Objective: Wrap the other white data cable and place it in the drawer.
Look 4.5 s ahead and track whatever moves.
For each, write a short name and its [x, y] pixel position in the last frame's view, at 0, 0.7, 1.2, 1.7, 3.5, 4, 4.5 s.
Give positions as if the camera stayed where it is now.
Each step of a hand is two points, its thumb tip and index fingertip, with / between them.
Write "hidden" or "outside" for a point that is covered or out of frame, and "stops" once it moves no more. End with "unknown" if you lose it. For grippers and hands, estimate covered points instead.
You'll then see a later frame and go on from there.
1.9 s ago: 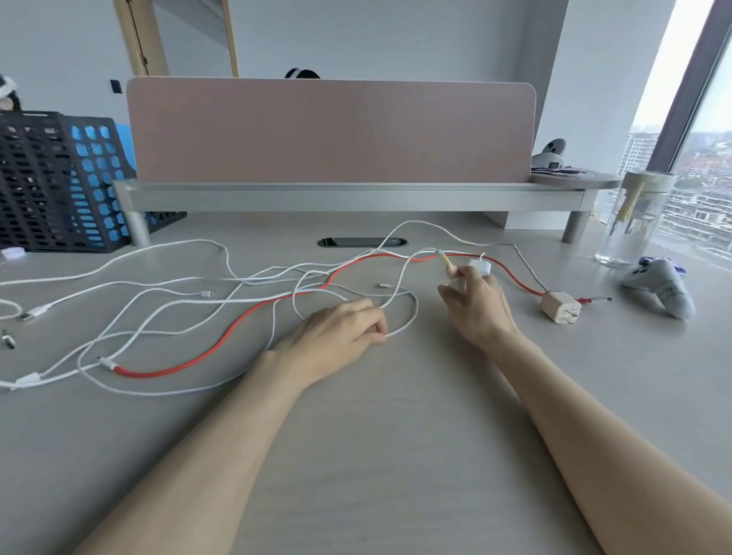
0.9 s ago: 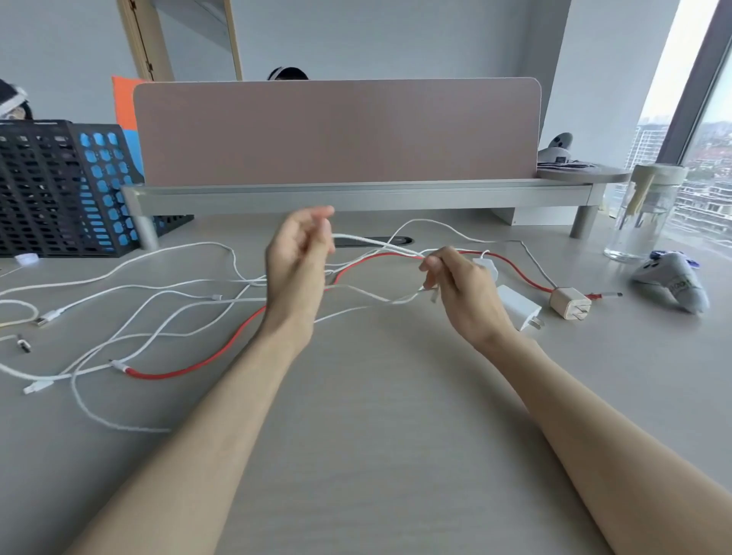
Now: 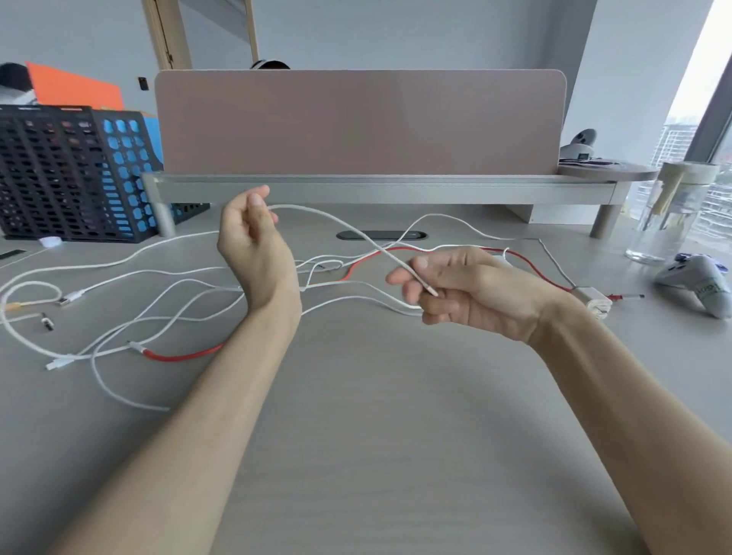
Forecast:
white data cable: [320, 213] [425, 295] [427, 297] [436, 297] [430, 292] stops
left hand: [248, 199]/[264, 189] [410, 301]/[411, 307] [407, 305]/[410, 307] [415, 315]/[420, 318] [421, 282]/[406, 290] [397, 266]/[401, 270] [390, 269]/[409, 277]
right hand: [411, 264]/[391, 283] [461, 243]/[473, 222] [448, 280]/[428, 234] [467, 225]/[436, 226] [422, 239]/[391, 305] [408, 243]/[371, 300] [421, 230]/[377, 318]

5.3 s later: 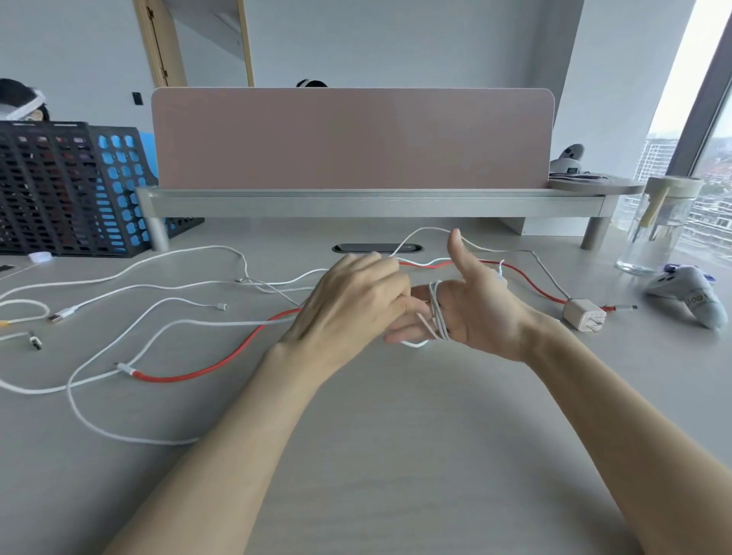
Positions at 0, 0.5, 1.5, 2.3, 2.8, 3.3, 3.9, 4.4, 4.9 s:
white data cable: [437, 311] [442, 346] [441, 330] [446, 338] [444, 344] [459, 282] [438, 336] [438, 311] [442, 305]
left hand: [427, 296]/[395, 303] [424, 292]/[410, 298] [414, 276]/[398, 293] [410, 281]/[394, 297] [413, 287]/[397, 300] [410, 319]/[421, 323] [417, 287]/[405, 291] [396, 294]/[411, 298] [434, 312]/[416, 324]
right hand: [443, 230]/[379, 306] [416, 254]/[403, 394] [410, 304]/[396, 334] [431, 327]/[393, 339] [413, 258]/[402, 379] [497, 204]/[401, 255] [419, 254]/[390, 357] [437, 228]/[386, 332] [446, 233]/[401, 322]

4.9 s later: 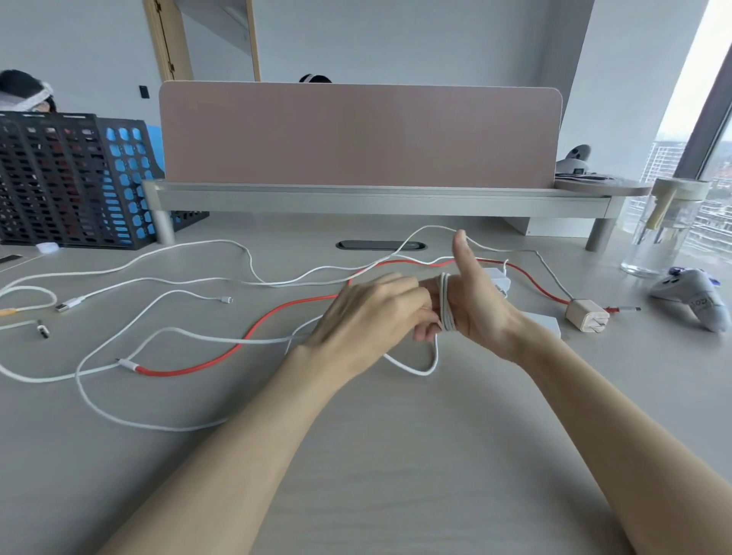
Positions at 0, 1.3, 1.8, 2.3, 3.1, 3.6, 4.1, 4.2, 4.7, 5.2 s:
white data cable: [445, 302] [426, 301] [409, 304] [402, 308] [398, 302] [399, 301] [400, 304] [399, 303] [408, 299] [410, 303]
left hand: [437, 309]/[419, 320] [427, 266]/[449, 295] [416, 261]/[428, 299] [405, 263]/[424, 280] [387, 261]/[384, 295] [389, 261]/[395, 293] [391, 279]/[400, 287] [403, 280]/[411, 289] [413, 302]/[423, 291] [406, 298]/[415, 287]
right hand: [451, 230]/[404, 318] [427, 247]/[470, 296] [405, 252]/[446, 302] [410, 249]/[431, 293] [415, 260]/[404, 291] [417, 259]/[404, 290] [416, 263]/[404, 293] [417, 261]/[406, 292] [424, 259]/[414, 291] [426, 263]/[417, 293]

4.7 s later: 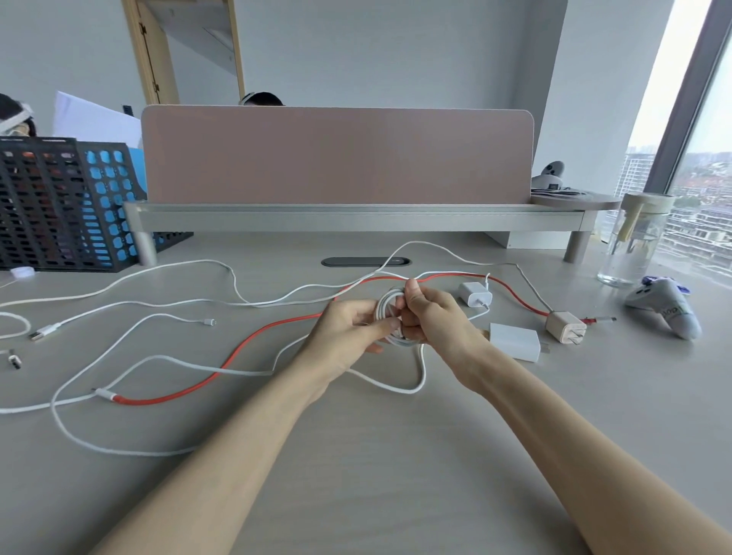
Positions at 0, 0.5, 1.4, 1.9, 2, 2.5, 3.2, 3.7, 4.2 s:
white data cable: [391, 317] [393, 321] [370, 350] [372, 350] [369, 351] [384, 322] [384, 311] [380, 308] [368, 308]
left hand: [396, 320]/[406, 309] [389, 317]/[398, 304] [381, 291]/[370, 310] [376, 298]/[359, 302] [373, 299]/[362, 306] [391, 320]/[400, 303] [377, 287]/[389, 299] [366, 274]/[381, 287] [354, 280]/[365, 290]
right hand: [406, 277]/[396, 309] [408, 281]/[400, 311] [375, 294]/[376, 350] [375, 323]/[366, 341] [377, 323]/[365, 340] [392, 312]/[392, 330] [387, 302]/[379, 307] [383, 310]/[355, 307] [409, 300]/[387, 304]

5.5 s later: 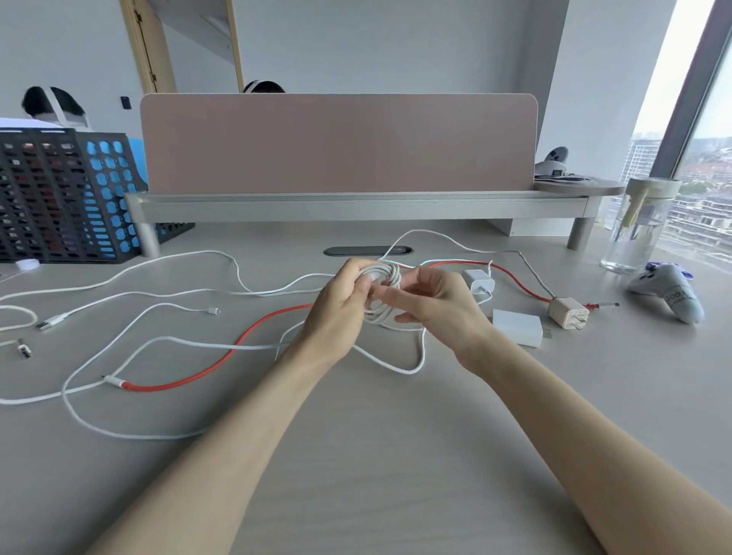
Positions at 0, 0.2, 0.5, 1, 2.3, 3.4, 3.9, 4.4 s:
white data cable: [382, 287] [392, 292] [386, 296] [377, 293] [443, 328] outside outside outside
left hand: [366, 274]/[385, 268] [376, 279]/[389, 269] [368, 284]/[380, 275] [363, 288]/[378, 265] [447, 322]/[457, 302] outside outside outside
right hand: [374, 291]/[391, 297] [391, 295]/[407, 298] [387, 296]/[416, 309] [396, 292]/[392, 300] [468, 311]/[460, 317] outside outside outside

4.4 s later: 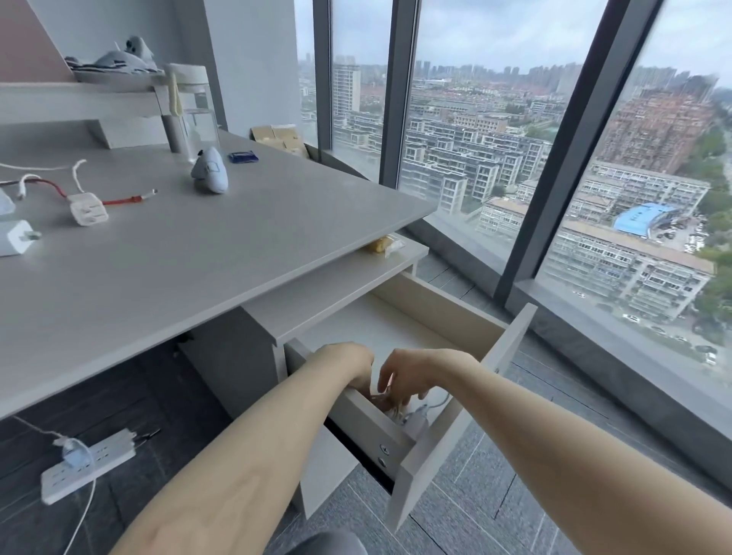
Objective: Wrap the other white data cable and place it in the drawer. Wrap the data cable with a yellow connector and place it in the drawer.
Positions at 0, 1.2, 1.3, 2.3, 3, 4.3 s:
large white charger block: [14, 238] [14, 238] [14, 238] hidden outside outside
left hand: [369, 395]/[360, 383] [194, 198]/[217, 245] [86, 184]/[110, 250] outside outside outside
right hand: [386, 404]/[380, 396] [280, 231]/[266, 236] [206, 224]/[195, 241] outside outside outside

